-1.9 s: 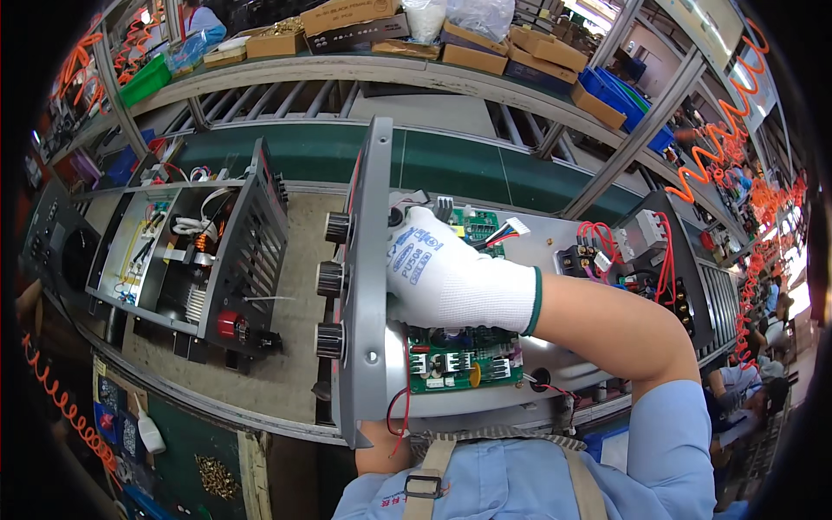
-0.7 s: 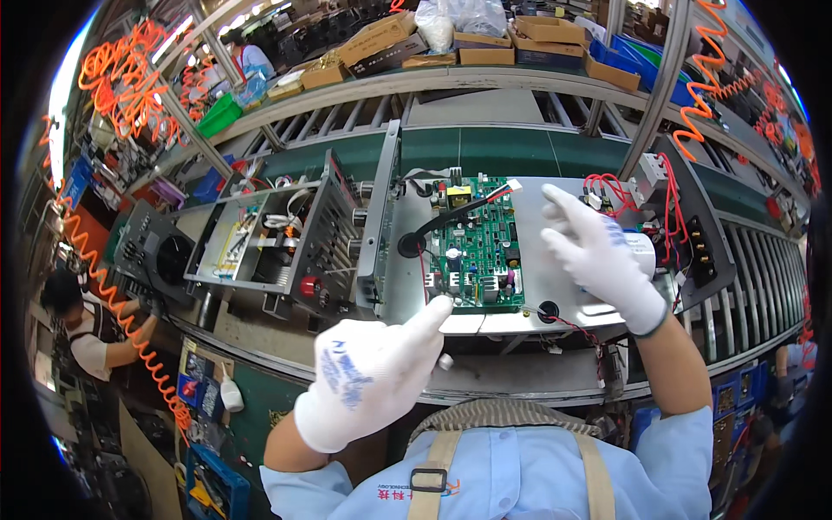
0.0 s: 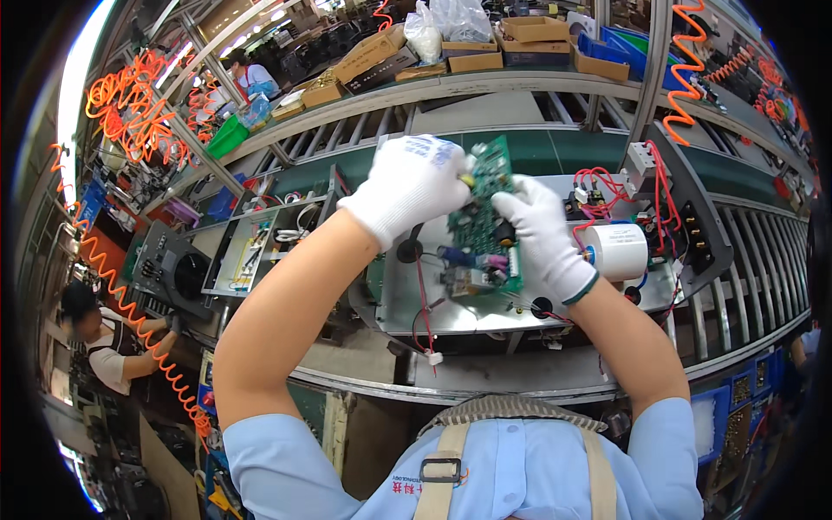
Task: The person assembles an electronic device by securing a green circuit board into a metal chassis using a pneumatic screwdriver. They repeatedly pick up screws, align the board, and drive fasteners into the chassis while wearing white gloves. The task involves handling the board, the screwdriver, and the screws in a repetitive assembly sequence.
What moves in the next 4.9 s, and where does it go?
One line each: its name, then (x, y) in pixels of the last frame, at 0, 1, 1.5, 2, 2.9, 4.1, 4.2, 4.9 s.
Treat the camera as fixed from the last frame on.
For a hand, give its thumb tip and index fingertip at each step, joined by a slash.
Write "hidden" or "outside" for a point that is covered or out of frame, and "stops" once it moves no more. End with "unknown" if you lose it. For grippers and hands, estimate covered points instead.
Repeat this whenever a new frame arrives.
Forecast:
green circuit board: (481, 221) (521, 178) (478, 173) (404, 177) (380, 172) (378, 159) (373, 169) (377, 180)
black sleeved cable with white connector: (415, 235) (388, 235) (389, 229) hidden hidden hidden hidden hidden
gray ribbon cable: (422, 182) (422, 182) hidden hidden (486, 156) hidden hidden hidden
left hand: (455, 182)/(443, 177) (380, 225)/(384, 220) (382, 194)/(396, 206) (366, 195)/(380, 197) (355, 210)/(356, 185) (337, 188)/(353, 178) (340, 195)/(354, 182) (349, 219)/(350, 198)
right hand: (497, 196)/(496, 184) (589, 148)/(570, 133) (518, 146)/(486, 129) (452, 132)/(424, 134) (428, 150)/(415, 153) (447, 181)/(450, 165) (411, 183)/(414, 186) (477, 255)/(479, 254)

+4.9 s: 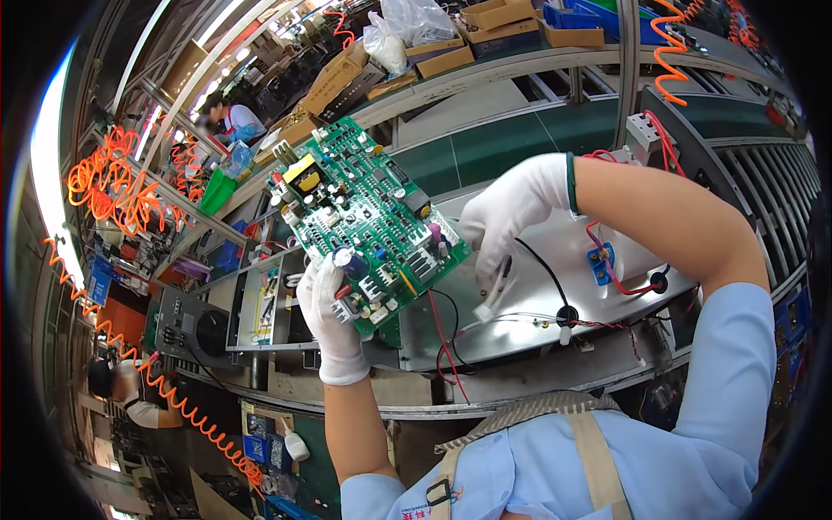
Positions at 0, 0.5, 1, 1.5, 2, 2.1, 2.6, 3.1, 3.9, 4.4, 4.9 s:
green circuit board: (364, 224) (362, 218) (353, 222) (365, 225) (356, 226) (357, 229) (370, 221) (363, 224) (369, 216) (408, 227) (486, 216)
gray ribbon cable: hidden (432, 154) (457, 195) (479, 232) hidden hidden hidden hidden hidden hidden hidden
bundle of thin wires with white connectors: (441, 331) (441, 331) (441, 331) (441, 331) (441, 331) (441, 331) (441, 331) (498, 334) (482, 264) (503, 252) hidden
left hand: (344, 272)/(340, 250) (332, 266)/(329, 245) (325, 270)/(330, 256) (330, 281)/(322, 257) (320, 269)/(329, 252) (331, 273)/(335, 256) (337, 262)/(348, 247) (336, 252)/(352, 239) (339, 240)/(358, 234) (380, 244)/(391, 253) (416, 241)/(381, 259)
right hand: (485, 282)/(487, 277) (436, 124)/(437, 118) (459, 238)/(454, 232) (547, 276)/(528, 253) (416, 197)/(411, 191) (404, 187)/(398, 185) (466, 208)/(457, 174) (445, 298)/(444, 284) (544, 266)/(513, 238) (487, 218)/(476, 241) (522, 223)/(523, 250)

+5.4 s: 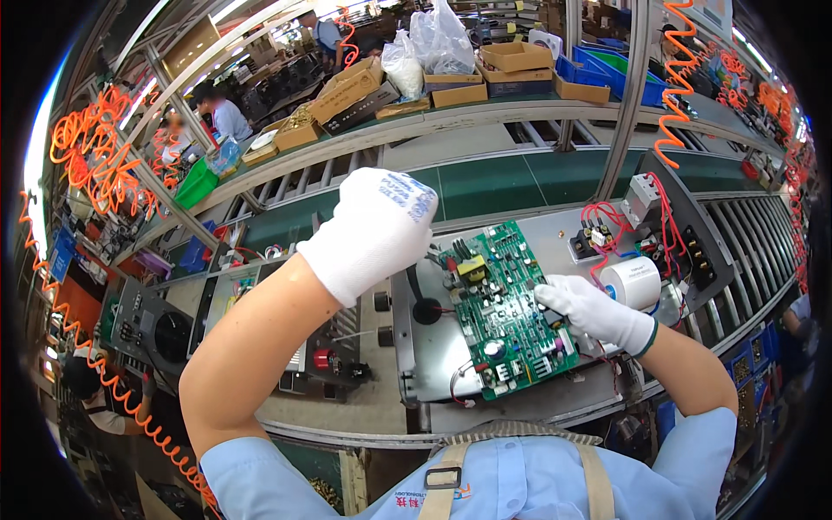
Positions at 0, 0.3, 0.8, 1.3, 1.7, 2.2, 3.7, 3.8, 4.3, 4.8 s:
green circuit board: (507, 305) (510, 303) (499, 305) (500, 302) (495, 302) (498, 300) (490, 301) stops
black sleeved cable with white connector: (413, 279) (415, 289) (413, 276) (426, 260) (464, 270) stops
gray ribbon cable: (433, 252) (440, 226) (451, 190) hidden hidden hidden hidden hidden hidden hidden
bundle of thin wires with white connectors: hidden hidden hidden hidden hidden hidden hidden hidden (578, 312) (531, 275)
left hand: (422, 232)/(405, 220) (421, 250)/(421, 233) (425, 215)/(419, 212) (460, 190)/(431, 195) (320, 346)/(327, 307) (470, 386)/(483, 369) (467, 365)/(462, 330) stops
right hand: (538, 290)/(535, 307) (544, 294)/(535, 300) (524, 295)/(521, 307) (525, 286)/(533, 305) (525, 283)/(537, 305) (529, 282)/(531, 302) (511, 283)/(528, 304) (511, 284)/(530, 305) (507, 273)/(534, 306) (558, 267)/(544, 255)

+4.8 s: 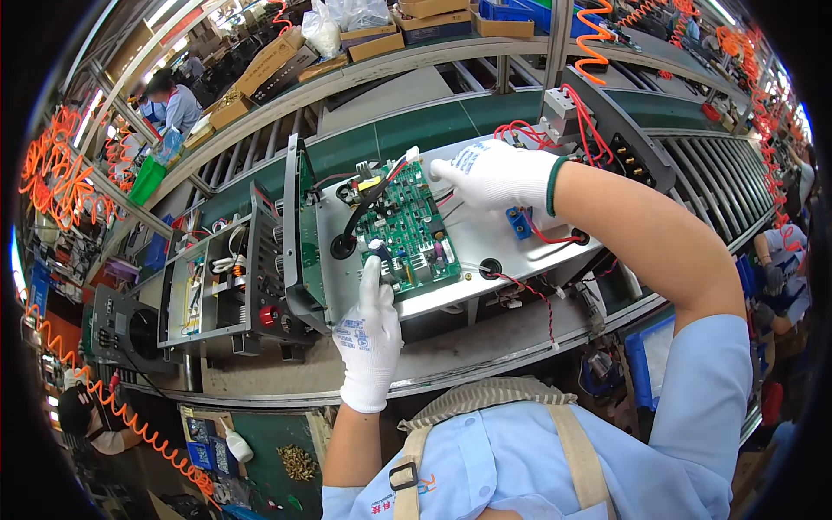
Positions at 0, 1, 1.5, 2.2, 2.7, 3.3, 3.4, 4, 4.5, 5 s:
pneumatic screwdriver: hidden (579, 299) (654, 273) (599, 276) (602, 261) (605, 282) (603, 266) (581, 147) (522, 123) (476, 120)
bundle of thin wires with white connectors: (445, 198) (462, 180) stops
left hand: (384, 294)/(372, 257) (468, 343)/(476, 344) (486, 353)/(494, 345) (437, 336)/(460, 336) (443, 333)/(463, 331) (447, 321)/(471, 319) (441, 314)/(470, 314) (431, 308)/(421, 282) stops
right hand: (473, 187)/(459, 178) (577, 318)/(597, 294) (671, 250)/(659, 238) (667, 243)/(624, 177) (642, 233)/(604, 180) (632, 315)/(608, 190) (631, 287)/(600, 173) (545, 140)/(524, 79) (470, 147)/(440, 97) (420, 153)/(393, 98)

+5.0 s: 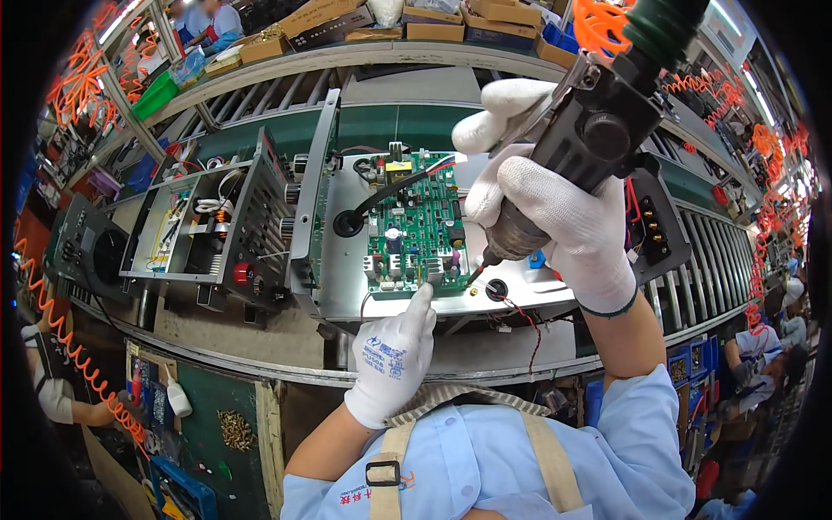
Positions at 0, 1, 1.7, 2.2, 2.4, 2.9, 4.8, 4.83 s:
pneumatic screwdriver: (572, 149) (562, 151) (675, 245) (605, 306) (608, 302) (587, 308) (337, 142) (337, 140)
left hand: (422, 316)/(426, 285) (425, 317)/(425, 287) (432, 366)/(443, 357) (433, 353)/(452, 354) (428, 350)/(445, 345) (422, 353)/(444, 355) (403, 367)/(422, 371) (400, 367)/(420, 369)
right hand: (507, 160)/(489, 90) (493, 204)/(467, 103) (663, 276)/(632, 95) (614, 321)/(611, 220) (614, 311)/(612, 212) (588, 316)/(583, 215) (285, 185)/(273, 128) (286, 185)/(273, 130)

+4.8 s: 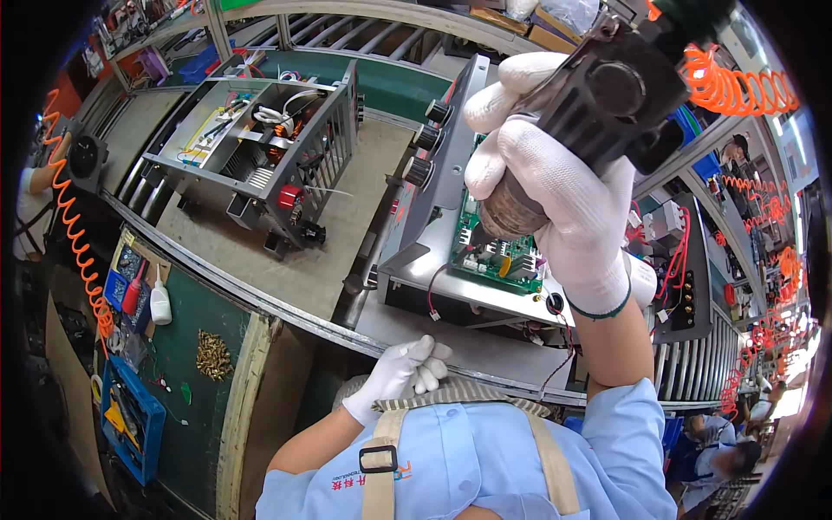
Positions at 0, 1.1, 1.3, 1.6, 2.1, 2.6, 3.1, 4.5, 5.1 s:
pneumatic screwdriver: (582, 123) (678, 338) (694, 324) (691, 111) (581, 39) (551, 25) (549, 25) (679, 337) (727, 297)
left hand: (430, 345)/(445, 353) (459, 322)/(470, 339) (458, 309)/(483, 336) (391, 352)/(402, 341) (368, 308)/(380, 313) (376, 333)/(385, 324) (368, 327)/(378, 326) (465, 285)/(485, 301) (471, 282)/(493, 292)
right hand: (511, 130)/(499, 68) (685, 357)/(707, 259) (694, 354)/(717, 239) (688, 84)/(683, 47) (548, 25)/(558, 7) (514, 19)/(522, 3) (526, 14)/outside (684, 348)/(718, 272) (744, 309)/(770, 229)

